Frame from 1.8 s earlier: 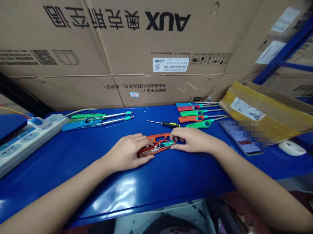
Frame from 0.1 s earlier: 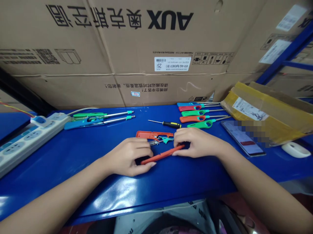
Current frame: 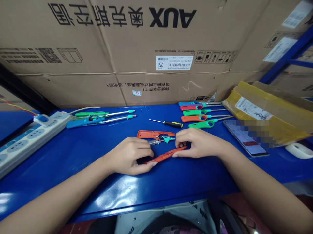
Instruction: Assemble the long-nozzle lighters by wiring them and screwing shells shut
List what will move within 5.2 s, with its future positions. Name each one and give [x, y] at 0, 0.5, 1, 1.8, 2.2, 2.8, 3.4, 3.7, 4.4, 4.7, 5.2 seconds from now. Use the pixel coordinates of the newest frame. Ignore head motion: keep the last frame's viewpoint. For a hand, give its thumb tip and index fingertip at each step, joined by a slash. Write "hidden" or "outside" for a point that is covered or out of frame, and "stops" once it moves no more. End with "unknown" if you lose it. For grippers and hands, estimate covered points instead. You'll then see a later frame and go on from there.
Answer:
orange lighter shell half (base): [165, 156] [163, 161] [163, 161] [163, 161] [162, 160] [167, 157] [164, 156] [164, 156] [158, 155] stops
clear gas tank with tube: [154, 142] [154, 142] [155, 146] [153, 150] [157, 149] [157, 147] [157, 143] [158, 144] [156, 156] stops
metal nozzle with teal tip and wires: hidden hidden [185, 142] [195, 139] [200, 137] stops
teal plastic trigger: [166, 139] [168, 139] [173, 142] [175, 137] hidden hidden hidden hidden hidden hidden hidden
left hand: [155, 163]/[153, 161] [150, 142]/[151, 135] [147, 137]/[150, 134] [154, 153]/[152, 150] [157, 170]/[151, 161] [157, 155]/[155, 153] [154, 146]/[157, 143] [157, 159]/[157, 144] [156, 163]/[150, 156] [156, 164]/[150, 156] [153, 155]/[156, 151]
right hand: [173, 156]/[181, 152] [176, 142]/[177, 139] [184, 145]/[179, 143] [178, 137]/[176, 135] [167, 144]/[164, 141] [173, 134]/[174, 136] [164, 144]/[161, 139] [166, 143]/[160, 141] [163, 156]/[159, 156] [162, 157]/[160, 157] [165, 154]/[162, 151]

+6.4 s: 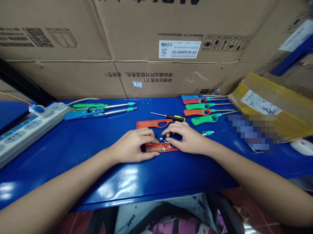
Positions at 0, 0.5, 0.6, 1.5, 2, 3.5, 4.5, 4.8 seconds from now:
metal nozzle with teal tip and wires: [204, 134] [204, 134] [204, 134] [199, 138] [209, 151] hidden hidden [213, 137]
teal plastic trigger: [179, 130] [179, 130] [179, 130] [179, 130] [179, 130] [172, 141] [169, 140] [168, 139]
left hand: [157, 153]/[159, 145] [156, 153]/[158, 146] [157, 153]/[158, 146] [157, 152]/[167, 143] stops
right hand: [168, 139]/[163, 137] [170, 145]/[169, 146] [172, 143]/[170, 145] [195, 142]/[192, 137] [189, 153]/[194, 148] [175, 145]/[182, 146] [172, 141]/[172, 142] [171, 140]/[171, 142]

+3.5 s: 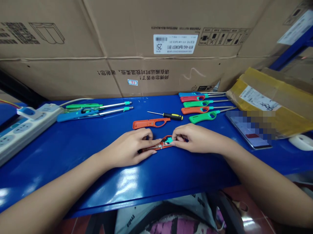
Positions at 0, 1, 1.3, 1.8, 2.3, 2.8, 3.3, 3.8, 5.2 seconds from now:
orange lighter shell half (base): [160, 145] [159, 145] [159, 145] [159, 146] [158, 143] [157, 140] [157, 140] [157, 139] [160, 139]
metal nozzle with teal tip and wires: hidden hidden [211, 138] [207, 137] hidden hidden hidden hidden [178, 138]
teal plastic trigger: [169, 140] [166, 140] [165, 139] [167, 141] [166, 139] [163, 140] [161, 142] [161, 140] [163, 138]
left hand: [154, 151]/[163, 141] [155, 152]/[164, 142] [154, 152]/[163, 143] [156, 153]/[163, 145] [153, 149]/[162, 136] [158, 147]/[161, 139] [157, 143]/[158, 142] [157, 142]/[158, 141] [153, 144]/[163, 139]
right hand: [173, 145]/[180, 146] [170, 140]/[169, 142] [168, 140]/[169, 141] [166, 137]/[175, 141] [172, 136]/[172, 131] [166, 143]/[168, 140] [164, 149]/[165, 142] [165, 144]/[167, 141] [180, 138]/[179, 140]

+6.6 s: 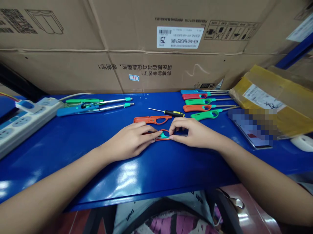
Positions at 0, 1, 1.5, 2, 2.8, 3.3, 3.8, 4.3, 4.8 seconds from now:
left hand: [154, 140]/[163, 134] [155, 142]/[164, 136] [154, 143]/[165, 139] [154, 143]/[164, 140] [151, 143]/[161, 139] [151, 137]/[158, 138] [149, 135]/[156, 136] [150, 143]/[155, 138] [153, 141]/[156, 137]
right hand: [172, 136]/[171, 137] [174, 137]/[170, 135] [174, 136]/[171, 137] [171, 136]/[167, 137] [175, 135]/[173, 137] [179, 134]/[177, 135] stops

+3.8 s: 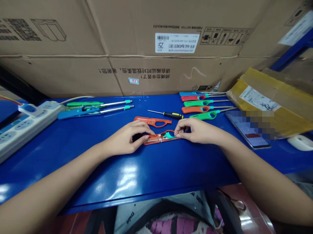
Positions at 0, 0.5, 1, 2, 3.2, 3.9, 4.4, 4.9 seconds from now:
orange lighter shell half (cover): [152, 122] [152, 122] [152, 122] [152, 122] [154, 122] [153, 122] [154, 122] [162, 123]
left hand: [149, 137]/[156, 137] [150, 145]/[155, 140] [153, 143]/[156, 139] [150, 142]/[159, 136] [144, 133]/[154, 130] [143, 125]/[153, 123] [142, 122]/[138, 121] [149, 132]/[150, 121]
right hand: [179, 135]/[176, 137] [178, 135]/[176, 137] [178, 134]/[176, 136] [179, 136]/[175, 137] [173, 127]/[173, 130] [167, 130]/[167, 128] [173, 123]/[171, 114] [173, 124]/[170, 122]

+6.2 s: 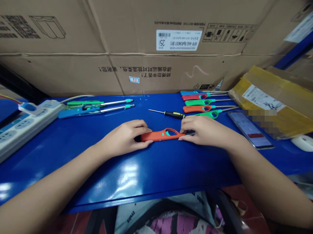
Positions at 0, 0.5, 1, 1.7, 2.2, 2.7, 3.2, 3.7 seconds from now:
orange lighter shell half (base): [160, 138] [160, 138] [161, 137] [160, 141] [160, 136] [161, 139] [159, 132] [159, 130]
orange lighter shell half (cover): [160, 135] [160, 135] [161, 134] [159, 139] [160, 134] [161, 137] [159, 129] [159, 128]
metal nozzle with teal tip and wires: [190, 133] hidden hidden [200, 128] [201, 127] [212, 135] [218, 123] hidden
left hand: [151, 141]/[153, 135] [150, 143]/[152, 135] [153, 140]/[155, 135] [160, 146]/[160, 141] [158, 129]/[157, 132] [156, 143]/[164, 137] [152, 136]/[157, 130] [151, 135]/[153, 130]
right hand: [181, 138]/[182, 136] [179, 136]/[183, 137] [173, 136]/[175, 134] [163, 141]/[164, 140] [163, 141]/[159, 130] [165, 142]/[163, 139] [179, 130]/[174, 131] [177, 128]/[172, 129]

